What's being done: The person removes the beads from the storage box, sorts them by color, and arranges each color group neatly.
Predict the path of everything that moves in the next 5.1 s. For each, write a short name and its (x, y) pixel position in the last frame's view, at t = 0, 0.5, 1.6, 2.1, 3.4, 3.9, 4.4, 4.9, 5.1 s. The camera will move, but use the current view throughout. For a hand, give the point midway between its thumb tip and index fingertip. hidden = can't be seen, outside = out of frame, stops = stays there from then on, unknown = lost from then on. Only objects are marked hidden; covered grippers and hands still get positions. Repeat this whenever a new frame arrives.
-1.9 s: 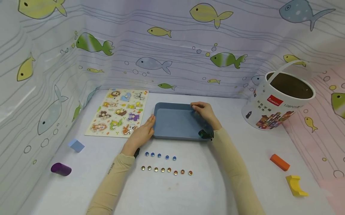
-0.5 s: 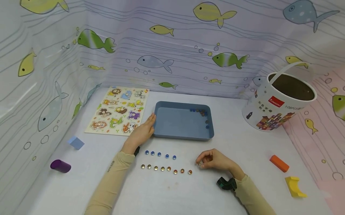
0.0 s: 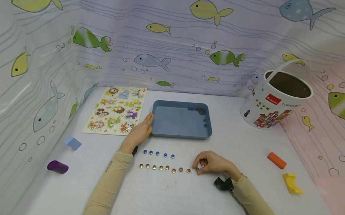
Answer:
blue glass bead: (189, 109) (189, 109) hidden hidden (182, 146) (179, 156) stops
right hand: (193, 172) (196, 151) (187, 107) (186, 108) (179, 147) (175, 157) (175, 156) (185, 121) (187, 110)

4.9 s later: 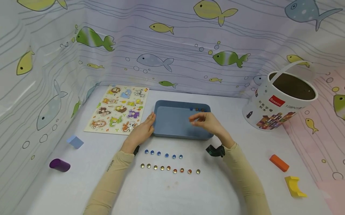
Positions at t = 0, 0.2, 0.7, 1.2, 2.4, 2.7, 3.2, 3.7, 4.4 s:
blue glass bead: (191, 109) hidden hidden hidden (191, 117) (191, 139) (188, 156) (188, 163) (188, 163)
right hand: (188, 122) (189, 110) (188, 106) (186, 110) (189, 118) (188, 139) (185, 158) (184, 158) (195, 119)

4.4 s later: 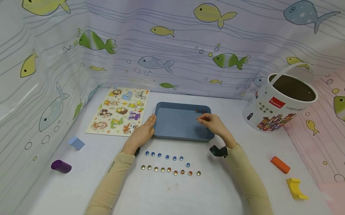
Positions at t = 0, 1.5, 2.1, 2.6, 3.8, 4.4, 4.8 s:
amber glass bead: (197, 111) hidden (206, 129) (209, 164) (207, 176) stops
right hand: (195, 121) (191, 112) (203, 129) (205, 164) (185, 167) (184, 162) (190, 138)

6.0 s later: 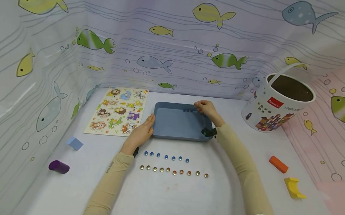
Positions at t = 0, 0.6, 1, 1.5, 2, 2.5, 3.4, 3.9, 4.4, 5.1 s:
blue glass bead: (191, 110) (184, 110) hidden hidden hidden hidden (196, 158) (194, 162) stops
blue glass bead: (184, 110) (176, 109) (171, 108) (162, 109) stops
amber glass bead: (188, 110) (181, 109) (178, 109) (174, 109) stops
right hand: (192, 104) (182, 108) (177, 111) (184, 111) (187, 110) (188, 112) (193, 159) (191, 159) (180, 118) (161, 108)

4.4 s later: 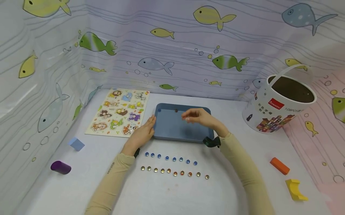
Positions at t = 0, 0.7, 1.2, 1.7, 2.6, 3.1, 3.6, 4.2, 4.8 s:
blue glass bead: (160, 110) (160, 110) (159, 110) (173, 118) (196, 131) (205, 157) (203, 163) stops
right hand: (180, 119) (162, 109) (155, 111) (160, 105) (193, 131) (202, 158) (200, 165) (202, 151) (187, 116)

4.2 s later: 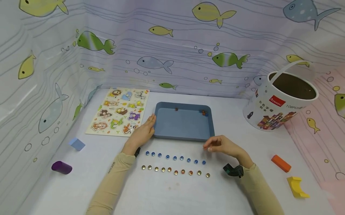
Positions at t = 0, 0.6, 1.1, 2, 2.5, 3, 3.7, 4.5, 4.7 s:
amber glass bead: (177, 109) (177, 109) (177, 109) (177, 111) (177, 112) (187, 107) (213, 130) (212, 163) (211, 163)
right hand: (203, 150) (187, 115) (175, 104) (173, 110) (172, 111) (184, 105) (211, 128) (208, 165) (207, 165)

